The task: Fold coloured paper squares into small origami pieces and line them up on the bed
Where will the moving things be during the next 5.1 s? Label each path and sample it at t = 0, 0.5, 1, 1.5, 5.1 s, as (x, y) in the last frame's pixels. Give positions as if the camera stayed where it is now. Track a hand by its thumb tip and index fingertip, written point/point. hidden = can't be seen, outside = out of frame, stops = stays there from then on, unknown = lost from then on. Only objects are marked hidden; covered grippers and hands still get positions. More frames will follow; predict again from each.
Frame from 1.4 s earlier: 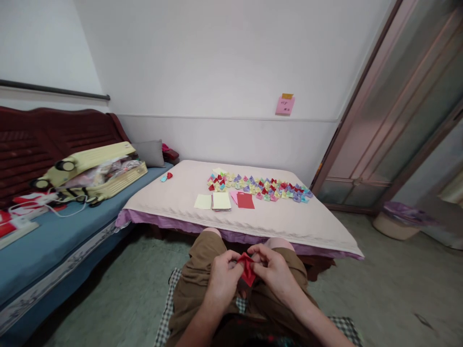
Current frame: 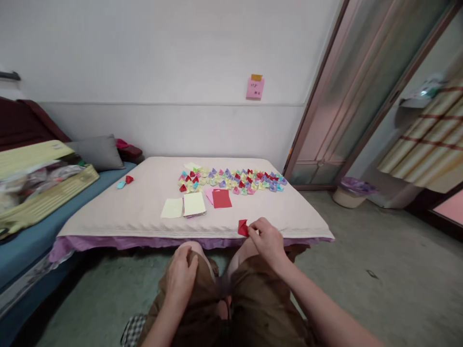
red origami piece: (243, 227) (262, 194) stops
left hand: (193, 254)/(192, 247) (194, 247)/(195, 243) (196, 245)/(197, 243) (198, 246)/(196, 244) (196, 258)/(189, 248)
right hand: (251, 226)/(250, 231) (263, 193)/(265, 190) (255, 199)/(256, 202) (246, 242)/(245, 242) (245, 236)/(247, 243)

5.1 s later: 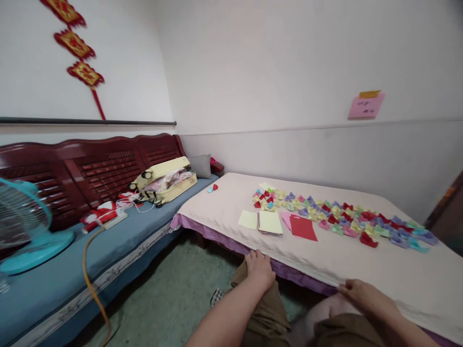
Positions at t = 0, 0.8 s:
left hand: (274, 273)/(267, 261) (276, 259)/(274, 261)
right hand: (342, 282)/(346, 294) (313, 254)/(314, 253)

